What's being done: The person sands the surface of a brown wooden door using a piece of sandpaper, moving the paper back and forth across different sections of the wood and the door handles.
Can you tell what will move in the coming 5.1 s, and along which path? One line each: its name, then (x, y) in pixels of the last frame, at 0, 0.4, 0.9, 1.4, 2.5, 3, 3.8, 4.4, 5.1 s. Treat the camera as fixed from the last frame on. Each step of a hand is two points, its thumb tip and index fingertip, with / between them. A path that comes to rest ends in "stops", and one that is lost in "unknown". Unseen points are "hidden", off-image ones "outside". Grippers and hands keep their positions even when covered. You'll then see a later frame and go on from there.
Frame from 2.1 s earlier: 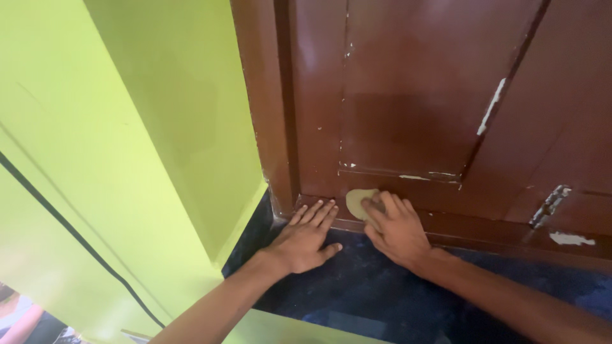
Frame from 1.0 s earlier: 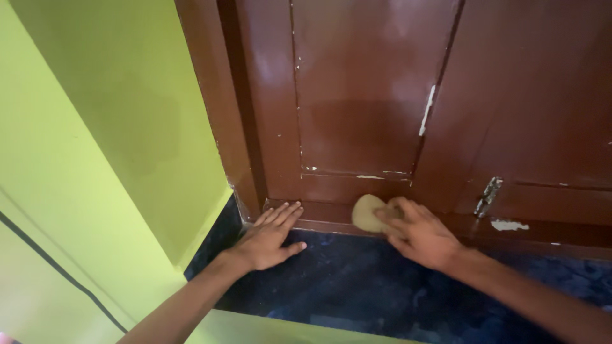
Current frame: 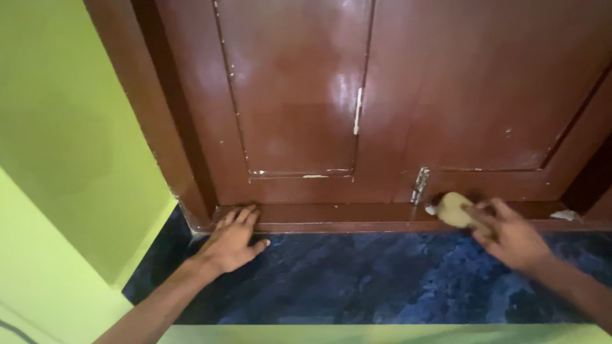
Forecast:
tan oval sanding sponge: (461, 212) (569, 209) (531, 205) (419, 202) (310, 207) (394, 222) (244, 218) (230, 223) (418, 223)
left hand: (266, 244)/(255, 208) (269, 239)/(256, 208) (245, 228)/(256, 211) (242, 226)/(256, 211) (230, 242)/(245, 208) (228, 236)/(246, 209) (217, 235)/(220, 205) (223, 232)/(202, 208) (253, 231)/(264, 219)
right hand: (473, 235)/(462, 206) (559, 232)/(558, 214) (513, 227)/(526, 222) (393, 221)/(403, 223) (331, 226)/(310, 207) (416, 249)/(397, 228) (260, 234)/(255, 225) (251, 236)/(247, 227) (440, 243)/(426, 229)

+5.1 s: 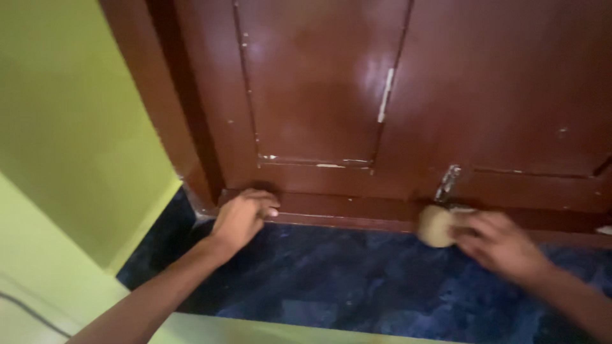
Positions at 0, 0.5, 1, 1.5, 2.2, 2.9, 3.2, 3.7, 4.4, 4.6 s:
tan oval sanding sponge: (441, 226) outside (472, 202) (281, 195) (297, 202) (353, 201) (329, 195) (253, 200) (246, 196) (251, 193)
left hand: (263, 218)/(275, 206) (264, 211)/(273, 202) (243, 226)/(244, 199) (237, 217)/(246, 199) (238, 221)/(244, 207) (241, 226)/(246, 204) (242, 231)/(246, 201) (243, 232)/(237, 205) (237, 229)/(215, 199) (250, 226)/(237, 194)
right hand: (464, 251)/(450, 234) (550, 248)/(547, 239) (448, 227)/(449, 231) (280, 239)/(287, 200) (308, 230)/(303, 197) (362, 224)/(359, 191) (337, 221)/(335, 193) (276, 222)/(263, 198) (261, 215)/(240, 188) (265, 219)/(254, 197)

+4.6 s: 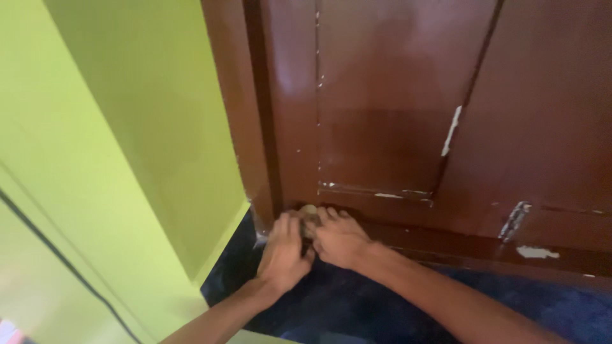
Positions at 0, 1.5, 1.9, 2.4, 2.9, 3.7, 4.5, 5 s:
tan oval sanding sponge: (309, 218) (407, 243) (415, 245) (420, 245) (422, 244) (423, 243) (427, 237) (417, 26)
left hand: (308, 251)/(298, 219) (355, 269)/(349, 227) (355, 266)/(349, 230) (348, 256)/(347, 237) (351, 255)/(350, 234) (354, 255)/(350, 233) (358, 239)/(357, 220) (340, 35)/outside
right hand: (322, 245)/(312, 222) (419, 271)/(404, 232) (421, 272)/(408, 234) (425, 269)/(423, 233) (426, 267)/(423, 237) (424, 263)/(421, 235) (433, 265)/(422, 225) (446, 68)/(404, 44)

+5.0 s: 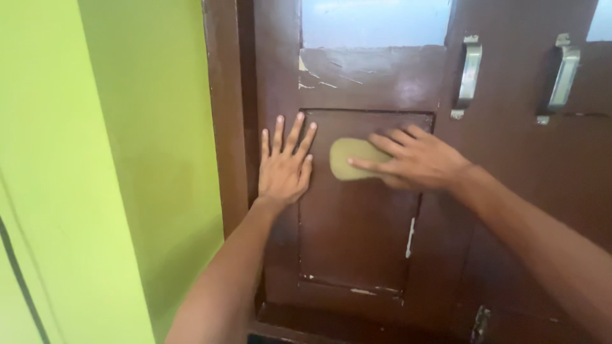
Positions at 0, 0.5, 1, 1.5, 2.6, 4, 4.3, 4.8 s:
tan oval sanding sponge: (361, 160) (366, 139) (373, 135) (360, 173) (372, 138) (374, 135) stops
right hand: (386, 187)/(353, 171) (378, 163)/(359, 133) (385, 160)/(364, 131) (382, 181)/(354, 158) (382, 166)/(363, 136) (382, 160)/(368, 128) stops

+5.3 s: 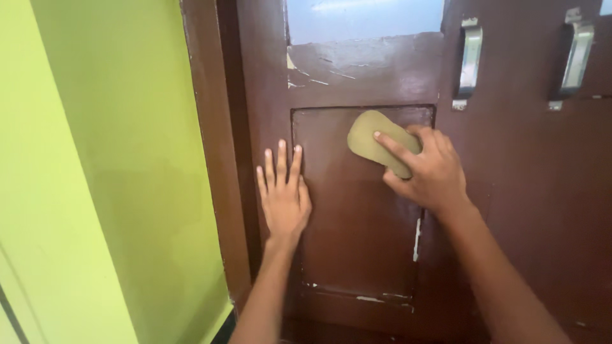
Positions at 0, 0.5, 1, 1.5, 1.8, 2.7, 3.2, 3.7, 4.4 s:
tan oval sanding sponge: (383, 142) (380, 201) (378, 195) (441, 140) (459, 168) (518, 154) (375, 185) (339, 265) (377, 175)
left hand: (299, 181)/(297, 149) (304, 208)/(296, 181) (303, 210)/(295, 183) (305, 211)/(297, 183) (304, 212)/(295, 184) (306, 216)/(297, 187) (306, 216)/(297, 187) (303, 223)/(298, 193) (305, 224)/(298, 194)
right hand: (390, 168)/(376, 135) (386, 227)/(377, 195) (394, 222)/(395, 192) (432, 177)/(457, 146) (435, 195)/(469, 159) (473, 173)/(544, 159) (359, 211)/(381, 176) (356, 288)/(341, 255) (359, 201)/(385, 166)

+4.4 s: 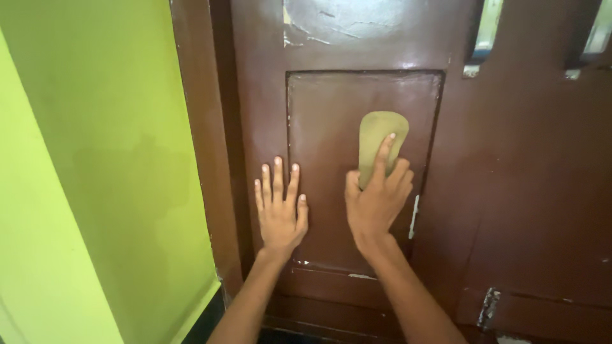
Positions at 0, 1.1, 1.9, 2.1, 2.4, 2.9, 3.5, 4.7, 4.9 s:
tan oval sanding sponge: (381, 146) (318, 182) (404, 141) (398, 134) (368, 141) (311, 185) (404, 155) (306, 161) (307, 164)
left hand: (302, 196)/(295, 165) (308, 202)/(285, 166) (305, 200)/(286, 167) (303, 201)/(284, 169) (299, 201)/(281, 169) (297, 201)/(283, 170) stops
right hand: (360, 173)/(391, 136) (314, 213)/(321, 169) (389, 177)/(404, 135) (377, 163)/(407, 124) (344, 170)/(376, 135) (314, 217)/(320, 178) (391, 184)/(415, 145) (300, 193)/(314, 152) (305, 195)/(313, 154)

